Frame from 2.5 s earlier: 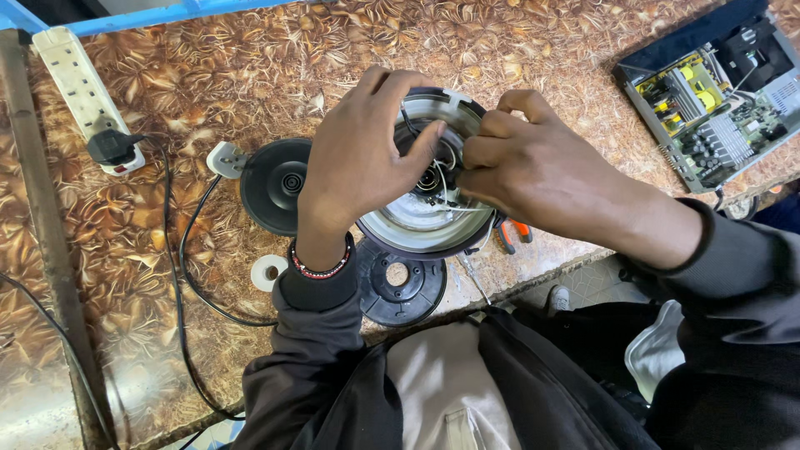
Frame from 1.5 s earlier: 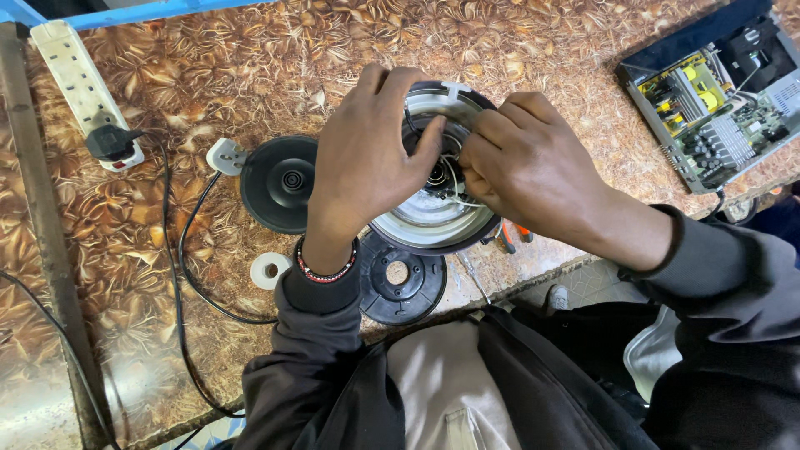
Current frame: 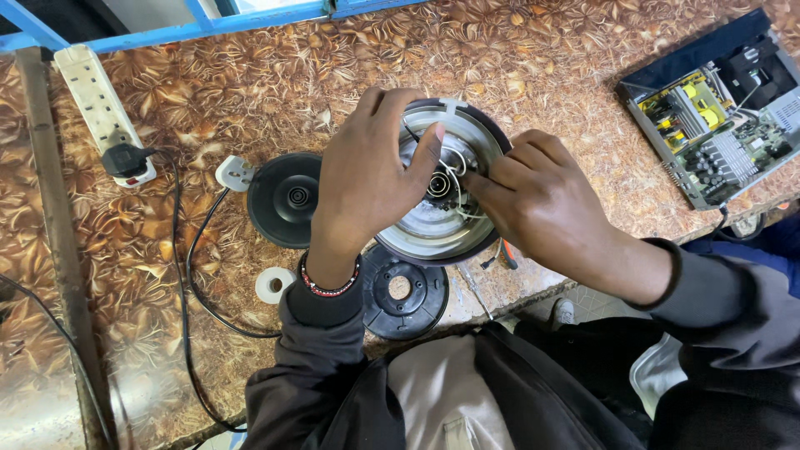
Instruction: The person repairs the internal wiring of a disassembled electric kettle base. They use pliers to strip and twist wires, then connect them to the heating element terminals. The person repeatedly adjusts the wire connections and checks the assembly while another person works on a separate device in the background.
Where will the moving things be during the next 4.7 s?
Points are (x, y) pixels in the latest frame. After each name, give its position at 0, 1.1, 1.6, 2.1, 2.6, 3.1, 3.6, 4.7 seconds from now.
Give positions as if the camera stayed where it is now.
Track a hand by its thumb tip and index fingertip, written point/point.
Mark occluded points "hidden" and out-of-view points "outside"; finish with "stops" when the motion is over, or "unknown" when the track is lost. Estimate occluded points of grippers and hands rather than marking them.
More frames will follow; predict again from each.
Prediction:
purple electric kettle: (438, 183) (436, 192) (437, 191) (440, 192) (441, 203) (440, 205) (440, 193) (430, 177)
left hand: (439, 126)/(420, 98) (439, 131)/(437, 109) (442, 129)/(436, 106) (445, 130)/(434, 107) (457, 139)/(447, 116) (431, 122)/(444, 119) (416, 117)/(430, 110) (399, 113)/(406, 95)
right hand: (469, 178)/(476, 186) (484, 208)/(472, 201) (469, 211)/(475, 204) (470, 187)/(486, 198) (473, 173)/(481, 169) (480, 202)/(483, 193) (463, 187)/(480, 180) (456, 162)/(462, 170)

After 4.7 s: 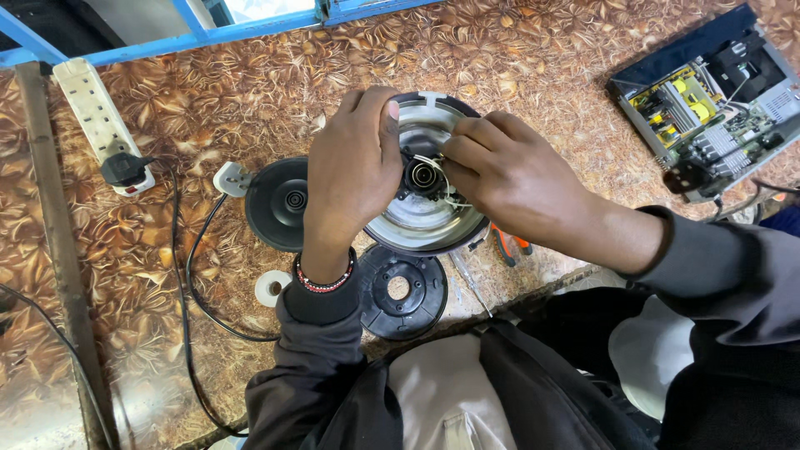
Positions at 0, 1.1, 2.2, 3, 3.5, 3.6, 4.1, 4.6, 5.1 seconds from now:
purple electric kettle: (422, 174) (426, 184) (433, 188) (442, 182) (449, 185) (449, 184) (455, 192) (449, 179) (435, 175)
left hand: (390, 112)/(396, 95) (399, 108)/(414, 104) (380, 155)/(422, 99) (396, 120)/(440, 93) (405, 124)/(444, 93) (407, 123)/(447, 93) (409, 131)/(453, 104) (469, 188)/(457, 155) (433, 193)/(432, 164)
right hand: (447, 158)/(453, 166) (549, 168)/(549, 160) (528, 227)/(502, 172) (472, 185)/(476, 183) (471, 178)/(486, 181) (473, 176)/(488, 175) (488, 178)/(484, 159) (496, 157)/(488, 158) (488, 158)/(478, 156)

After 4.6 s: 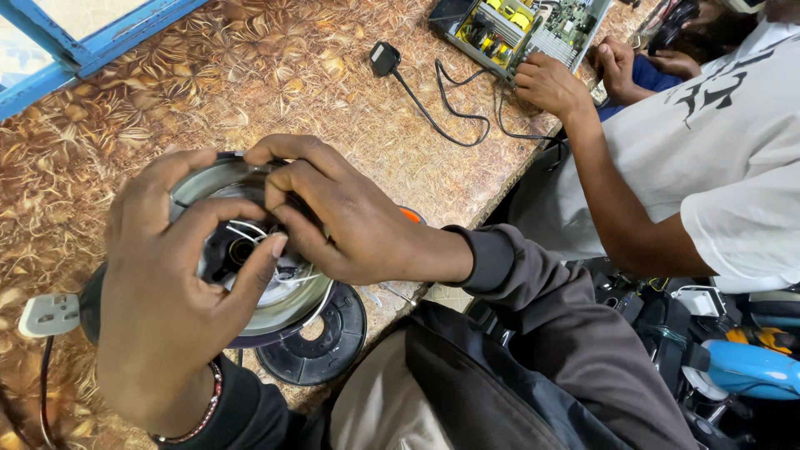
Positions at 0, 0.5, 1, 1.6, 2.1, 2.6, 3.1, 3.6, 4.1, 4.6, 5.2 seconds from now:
purple electric kettle: (244, 250) (231, 247) (234, 239) (235, 238) (236, 243) (236, 240) (236, 233) (224, 243) (219, 252) (220, 250) (223, 235)
left hand: (279, 243)/(250, 210) (254, 256)/(234, 226) (257, 245)/(253, 229) (269, 262)/(257, 240) (270, 265)/(252, 247) (266, 258)/(252, 245) (252, 255)/(256, 246) (239, 247)/(228, 248) (237, 238)/(230, 235) (235, 229)/(230, 220) (229, 216)/(219, 208)
right hand: (279, 207)/(274, 209) (272, 212)/(264, 209) (277, 205)/(266, 202) (277, 204)/(267, 203) (283, 207)/(271, 206) (284, 206)/(273, 206) (284, 205)/(271, 202) (267, 207)/(261, 205) (271, 231)/(270, 224) (265, 220)/(271, 220) (255, 204)/(242, 188)

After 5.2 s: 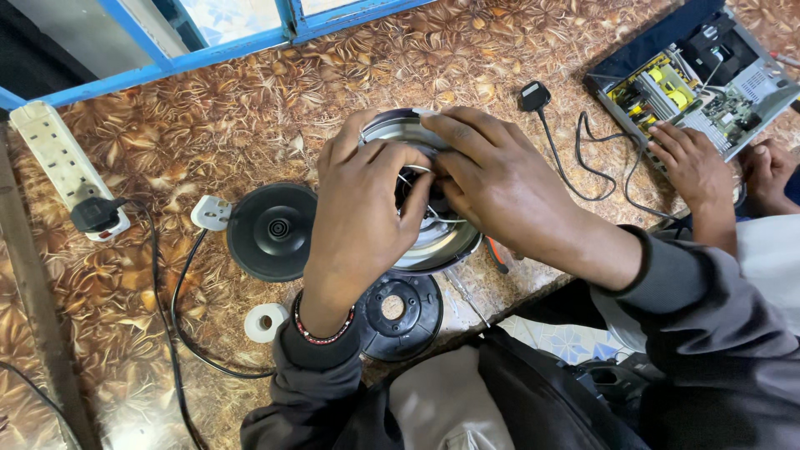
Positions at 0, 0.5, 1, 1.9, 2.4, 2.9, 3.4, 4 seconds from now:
purple electric kettle: (410, 191) (414, 191) (414, 190) (412, 199) (406, 169) (421, 150) (430, 169) (433, 172)
left hand: (427, 177)/(423, 167) (431, 180)/(426, 169) (429, 174)/(423, 171) (430, 185)/(422, 181) (368, 122)/(372, 118) (397, 154)/(400, 124) (401, 185)/(405, 150) (411, 191)/(410, 155)
right hand: (441, 175)/(437, 160) (453, 164)/(458, 174) (458, 176)/(448, 161) (461, 189)/(451, 173) (452, 162)/(440, 153) (472, 144)/(454, 134) (460, 174)/(461, 163) (460, 174)/(485, 163)

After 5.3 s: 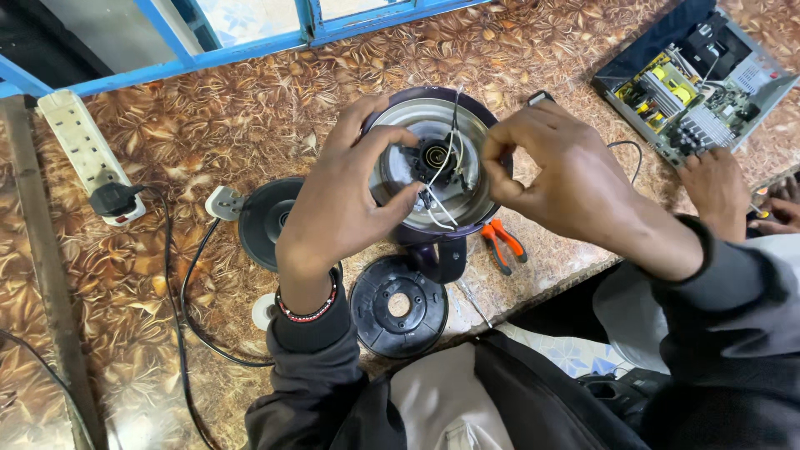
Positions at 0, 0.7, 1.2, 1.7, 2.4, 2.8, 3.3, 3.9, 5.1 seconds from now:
purple electric kettle: (436, 167) (428, 166) (425, 168) (421, 175) (416, 174) (417, 173) (414, 171) (415, 171) (425, 182)
orange-handled long-nose pliers: (496, 235) (496, 235) (496, 235) (496, 235) (496, 235) (496, 235) (496, 235) (496, 235) (553, 200)
left hand: (422, 189)/(413, 145) (444, 206)/(432, 134) (430, 197)/(407, 143) (431, 211)/(421, 152) (428, 211)/(417, 153) (429, 210)/(421, 151) (414, 194)/(415, 148) (411, 193)/(414, 150) (437, 203)/(423, 162)
right hand: (494, 162)/(489, 160) (481, 146)/(476, 140) (457, 172)/(455, 159) (454, 163)/(453, 162) (450, 169)/(453, 168) (457, 172)/(459, 178) (457, 178)/(445, 175) (458, 173)/(456, 162) (552, 215)/(562, 202)

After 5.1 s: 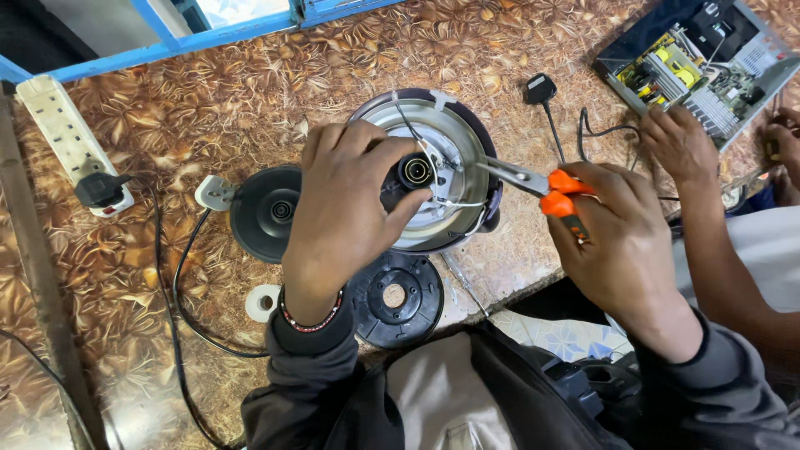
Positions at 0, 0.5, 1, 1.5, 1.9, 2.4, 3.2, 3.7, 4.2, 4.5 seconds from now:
purple electric kettle: (418, 171) (414, 185) (398, 162) (417, 178) (411, 176) (421, 161) (417, 163) stops
orange-handled long-nose pliers: (550, 190) (528, 193) (499, 222) (485, 224) stops
left hand: (430, 194)/(415, 151) (433, 212)/(402, 169) (399, 179)/(399, 134) (409, 195)/(430, 156) (398, 176)/(423, 146) (440, 233)/(441, 206) (433, 245)/(436, 193) (443, 253)/(438, 199) (439, 251)/(438, 196) (435, 249)/(430, 199)
right hand: (549, 205)/(559, 192) (546, 210)/(557, 191) (494, 239)/(507, 234) (514, 213)/(501, 190) (459, 259)/(451, 176) (451, 251)/(452, 176) (442, 260)/(447, 180) stops

